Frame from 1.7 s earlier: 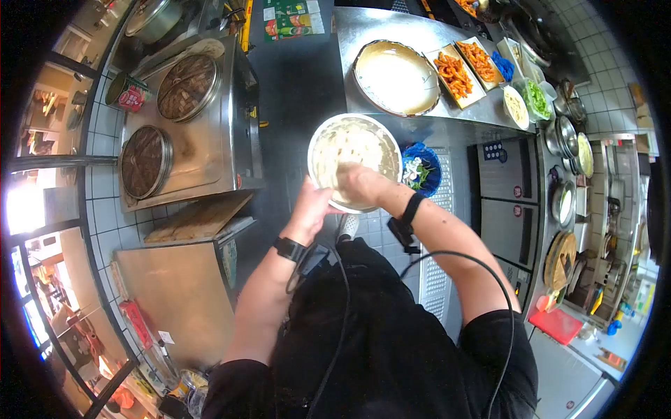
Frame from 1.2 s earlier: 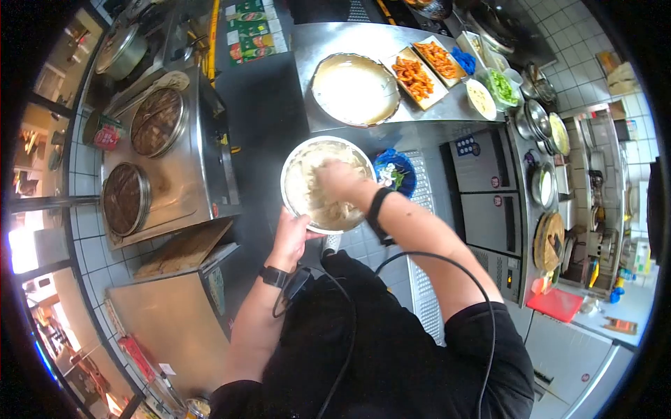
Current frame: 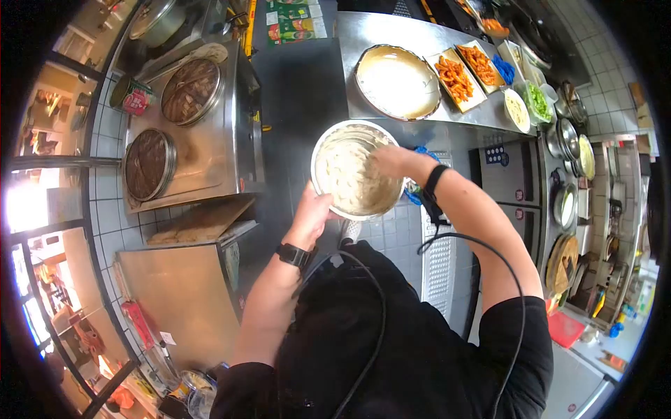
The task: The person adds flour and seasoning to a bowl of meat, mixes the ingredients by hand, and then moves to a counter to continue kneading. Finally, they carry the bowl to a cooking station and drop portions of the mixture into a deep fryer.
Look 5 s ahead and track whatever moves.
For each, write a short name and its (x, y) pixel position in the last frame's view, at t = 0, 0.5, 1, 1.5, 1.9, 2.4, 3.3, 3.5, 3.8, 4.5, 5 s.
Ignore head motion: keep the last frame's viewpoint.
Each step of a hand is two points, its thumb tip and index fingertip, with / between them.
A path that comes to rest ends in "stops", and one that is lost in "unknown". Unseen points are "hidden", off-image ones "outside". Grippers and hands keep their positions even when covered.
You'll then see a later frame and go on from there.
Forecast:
steel mixing bowl of battered meat: (358, 170) (361, 163) (366, 166) (370, 166) (400, 182) (434, 181) (428, 163) (430, 158) (452, 170) (527, 208) (539, 187)
left hand: (336, 195)/(333, 172) (342, 192)/(337, 167) (346, 196)/(341, 174) (348, 194)/(347, 172) (368, 202)/(370, 175) (409, 198)/(411, 174) (399, 176)/(407, 151) (399, 170)/(407, 144) (423, 177)/(431, 155) (513, 214)/(516, 196) (530, 191)/(530, 177)
right hand: (376, 171)/(379, 173) (367, 143)/(352, 139) (359, 197)/(352, 189) (363, 192)/(357, 185) (395, 175)/(393, 170) (417, 185)/(413, 175) (420, 179)/(419, 171) (402, 178)/(403, 173) (419, 182)/(420, 177) (507, 216)/(503, 210) (529, 207)/(523, 200)

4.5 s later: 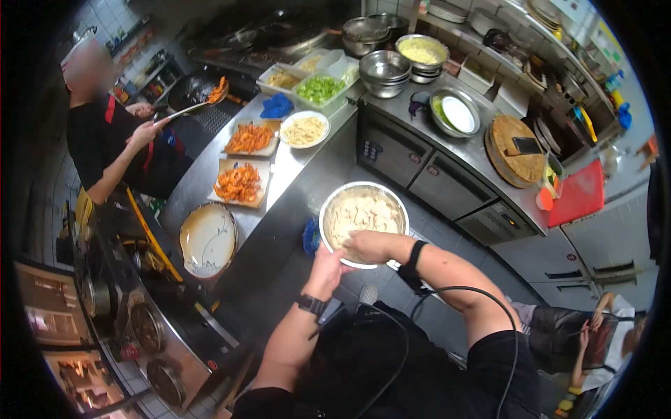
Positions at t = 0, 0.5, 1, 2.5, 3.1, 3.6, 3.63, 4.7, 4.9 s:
steel mixing bowl of battered meat: (364, 223) (369, 180) (370, 148) (339, 79) (332, 78) (319, 74) (317, 73) (328, 42) (305, 42)
left hand: (347, 252)/(340, 229) (356, 200)/(351, 182) (354, 161)/(348, 148) (336, 86)/(323, 83) (326, 83)/(316, 81) (319, 78)/(309, 76) (317, 77)/(307, 75) (322, 35)/(316, 38) (304, 39)/(298, 42)
right hand: (355, 250)/(351, 246) (385, 202)/(375, 201) (370, 147)/(367, 147) (333, 82)/(338, 86) (327, 65)/(323, 68) (325, 68)/(324, 72) (322, 68)/(320, 73) (334, 36)/(326, 42) (320, 35)/(309, 38)

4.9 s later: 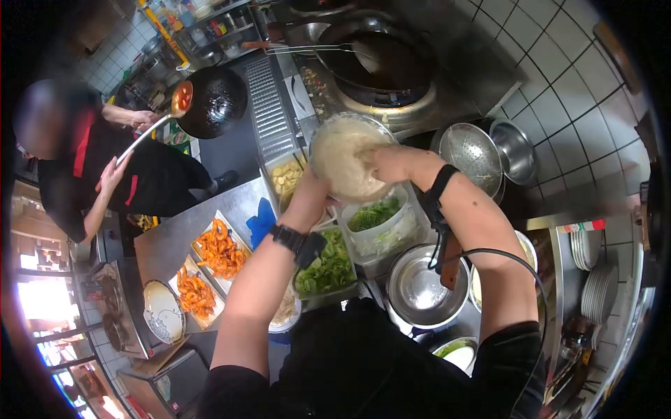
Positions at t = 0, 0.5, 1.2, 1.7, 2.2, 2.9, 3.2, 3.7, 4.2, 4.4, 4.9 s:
long-handled fine mesh skimmer: (350, 49) (350, 49) (350, 49) (346, 38) (349, 31) (342, 35) (356, 52) (383, 65) (387, 63) (372, 46) (338, 37)
left hand: (339, 180)/(334, 163) (341, 168)/(333, 166) (280, 57)/(282, 36) (284, 50)/(295, 41) (307, 53)/(309, 54) (317, 65)/(315, 67) (335, 76)/(337, 74) (352, 86)/(352, 82) (353, 83)/(355, 80) (342, 70)/(343, 66) (319, 65)/(315, 62)
right hand: (380, 175)/(363, 159) (390, 158)/(381, 156) (377, 157)/(369, 155) (373, 161)/(365, 159) (370, 162)/(363, 160) (373, 169)/(363, 164) (369, 170)/(360, 165) (371, 173)/(364, 168) (373, 176)/(365, 171) (373, 176)/(365, 171) (370, 176)/(360, 167)

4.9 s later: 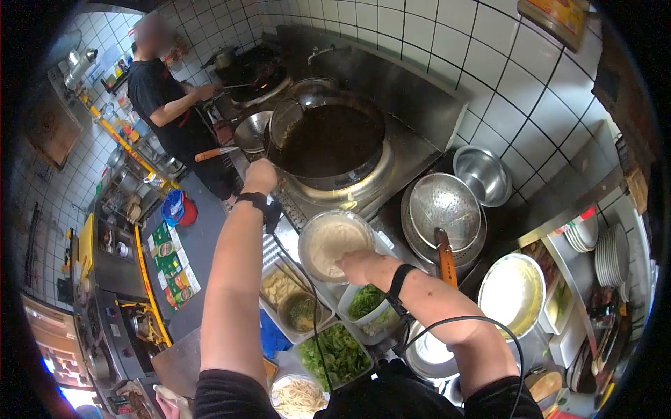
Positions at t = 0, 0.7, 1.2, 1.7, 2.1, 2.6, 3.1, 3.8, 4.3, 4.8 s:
long-handled fine mesh skimmer: (279, 136) (330, 161) (335, 157) (337, 158) (368, 125) (410, 151) (390, 112) (280, 147) (326, 161) (333, 156)
left hand: (270, 175)/(265, 172) (303, 197)/(302, 193) (307, 197)/(306, 193) (311, 197)/(311, 193) (334, 189)/(333, 167) (383, 187)/(387, 166) (351, 177)/(356, 150) (272, 175)/(270, 171) (301, 194)/(299, 183) (300, 192)/(300, 182)
right hand: (353, 272)/(341, 265) (352, 275)/(341, 269) (354, 277)/(342, 270) (357, 280)/(353, 277) (355, 282)/(348, 276) (353, 278)/(337, 271) (358, 281)/(347, 274) (362, 274)/(352, 268) (358, 277)/(349, 269) (354, 276)/(344, 268)

